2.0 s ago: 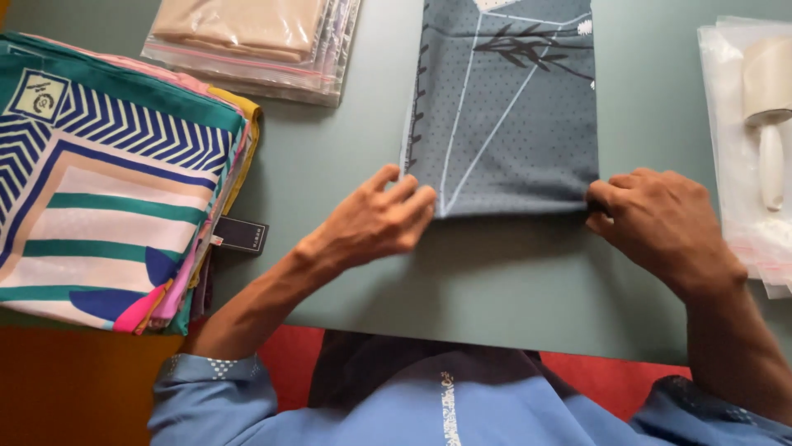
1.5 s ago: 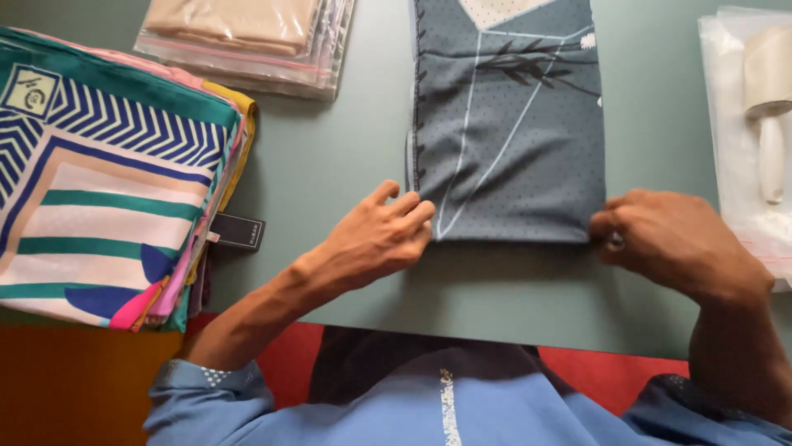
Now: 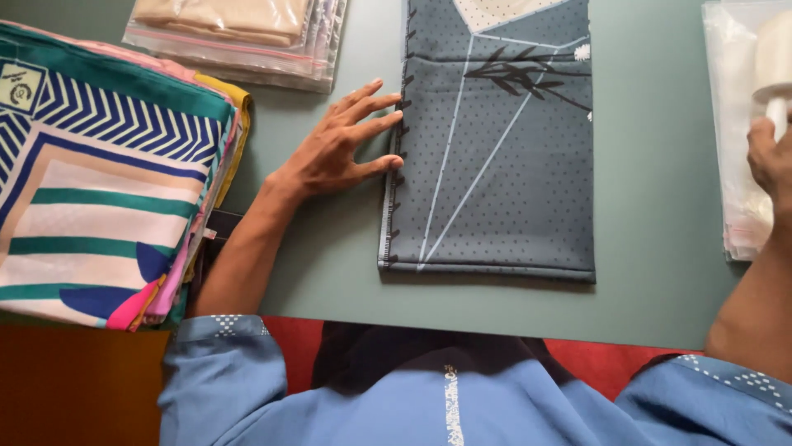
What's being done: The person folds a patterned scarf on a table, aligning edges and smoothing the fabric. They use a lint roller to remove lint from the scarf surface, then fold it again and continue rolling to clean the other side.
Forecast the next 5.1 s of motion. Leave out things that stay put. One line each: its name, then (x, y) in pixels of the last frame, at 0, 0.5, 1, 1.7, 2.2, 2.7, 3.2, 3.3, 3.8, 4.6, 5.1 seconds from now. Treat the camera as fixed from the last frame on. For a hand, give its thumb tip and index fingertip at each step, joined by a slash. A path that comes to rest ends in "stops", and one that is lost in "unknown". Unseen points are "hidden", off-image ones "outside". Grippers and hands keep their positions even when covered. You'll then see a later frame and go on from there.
white lint roller: (775, 77) (477, 176) (599, 167) (579, 206) (550, 235) (434, 109) (410, 58) (419, 69) (466, 51) (544, 41) (488, 47)
left hand: (398, 166)/(403, 119) (403, 179)/(414, 131) (399, 186)/(411, 131) (395, 217)/(413, 136) (396, 250)/(423, 154) (488, 326)/(530, 239) (485, 331)/(533, 252) (485, 332)/(534, 255) (487, 331)/(536, 254) (491, 330)/(536, 254) (502, 316)/(534, 253)
right hand: (759, 122)/(773, 121) (502, 239)/(502, 212) (584, 225)/(597, 203) (563, 276)/(577, 257) (551, 300)/(559, 277) (455, 169)/(453, 136) (424, 126)/(427, 111) (429, 122)/(435, 113) (480, 96)/(481, 79) (537, 91)/(547, 73) (498, 98)/(499, 80)

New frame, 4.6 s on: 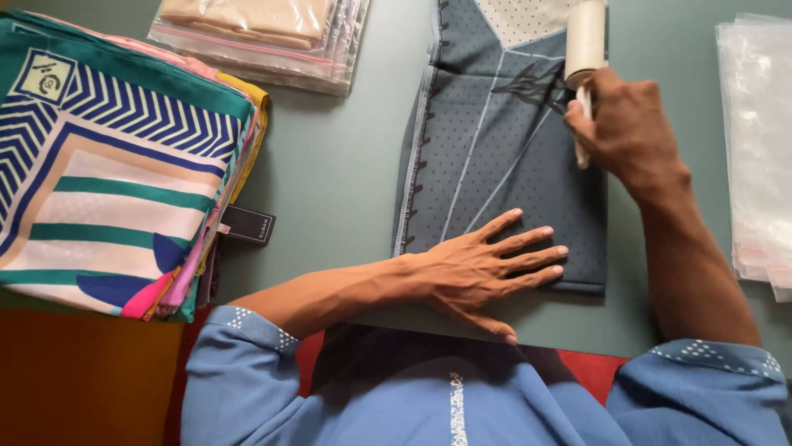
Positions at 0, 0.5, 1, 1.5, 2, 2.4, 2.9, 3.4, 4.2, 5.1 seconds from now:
white lint roller: (584, 59) (528, 63) (570, 61) (538, 89) (543, 85) (548, 99) (494, 118) (553, 155) (659, 74) (489, 150)
left hand: (511, 342)/(560, 270) (523, 329)/(558, 268) (449, 71)/(431, 57) (460, 44)/(440, 10) (463, 58)/(457, 19) (463, 136)/(452, 71) (461, 343)/(494, 259) (502, 352)/(554, 276) (496, 358)/(558, 291) (435, 90)/(443, 69)
right hand: (567, 106)/(578, 89) (528, 112)/(530, 94) (566, 110)/(575, 92) (543, 134)/(549, 120) (547, 134)/(554, 117) (550, 153)/(557, 125) (542, 149)/(524, 126) (621, 174)/(591, 151) (684, 114)/(683, 106) (539, 182)/(523, 163)

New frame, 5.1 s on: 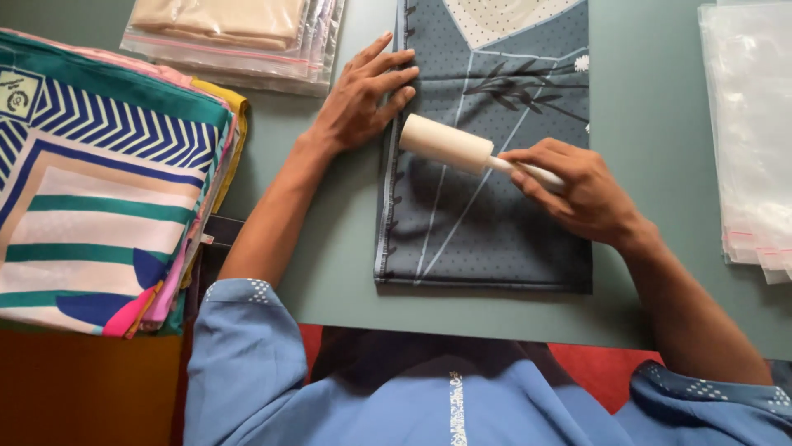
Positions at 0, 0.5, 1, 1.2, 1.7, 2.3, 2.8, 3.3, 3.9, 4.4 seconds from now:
white lint roller: (465, 151) (456, 150) (491, 125) (487, 186) (474, 124) (595, 73) (550, 115) (449, 175) (452, 192) (581, 185)
left hand: (410, 91)/(417, 70) (403, 85)/(413, 62) (409, 99)/(424, 69) (408, 102)/(424, 73) (403, 95)/(410, 63) (399, 101)/(407, 65) (400, 115)/(407, 79) (399, 147)/(409, 109) (402, 165)/(412, 118) (401, 169)/(414, 118)
right hand: (516, 181)/(499, 163) (503, 190)/(486, 169) (538, 163)/(526, 140) (546, 203)/(524, 186) (509, 169)/(504, 153) (589, 130)/(598, 127) (556, 165)/(563, 155) (481, 224)/(481, 205) (481, 248)/(480, 230) (569, 251)/(579, 235)

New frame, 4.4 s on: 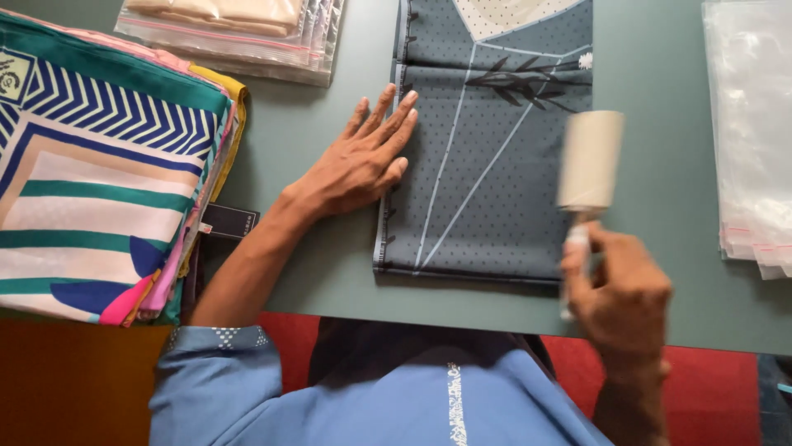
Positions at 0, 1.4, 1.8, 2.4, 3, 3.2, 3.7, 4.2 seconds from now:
blue-grey patterned scarf: (493, 141) (493, 141) (487, 150) (478, 167) stops
white lint roller: (587, 183) (677, 160) (573, 144) (577, 90) (556, 101) (612, 4) (533, 82) (522, 95)
left hand: (404, 165)/(417, 112) (484, 272)/(501, 206) (505, 266)/(491, 281) (504, 299)/(538, 240) stops
right hand: (573, 250)/(583, 234) (678, 232)/(692, 210) (623, 185)/(611, 163) (633, 119)/(620, 100) (620, 110)/(600, 99) (629, 31)/(631, 18) (591, 84)/(580, 77) (582, 92)/(566, 82)

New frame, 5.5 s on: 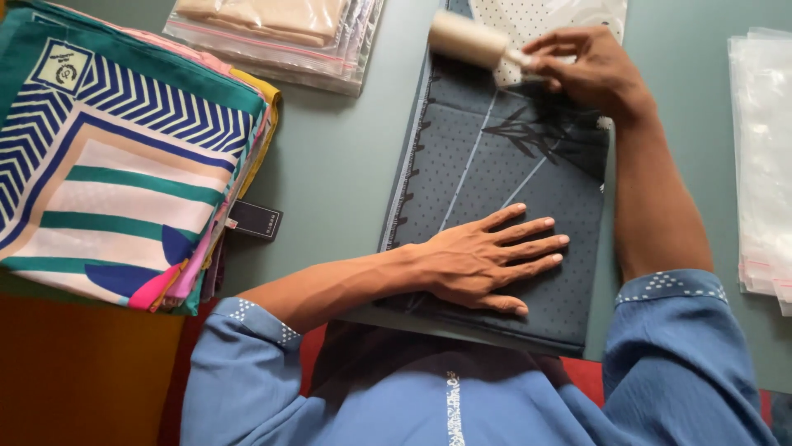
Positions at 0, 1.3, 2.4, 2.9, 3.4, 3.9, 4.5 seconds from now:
white lint roller: (483, 45) (557, 6) (611, 13) (657, 15) (596, 25) (537, 25) (511, 27)
right hand: (526, 62)/(523, 54) (570, 20)/(569, 14) (628, 32)/(629, 23) (664, 37)/(670, 27) (619, 53)/(620, 41) (565, 59)/(564, 49) (540, 61)/(538, 48)

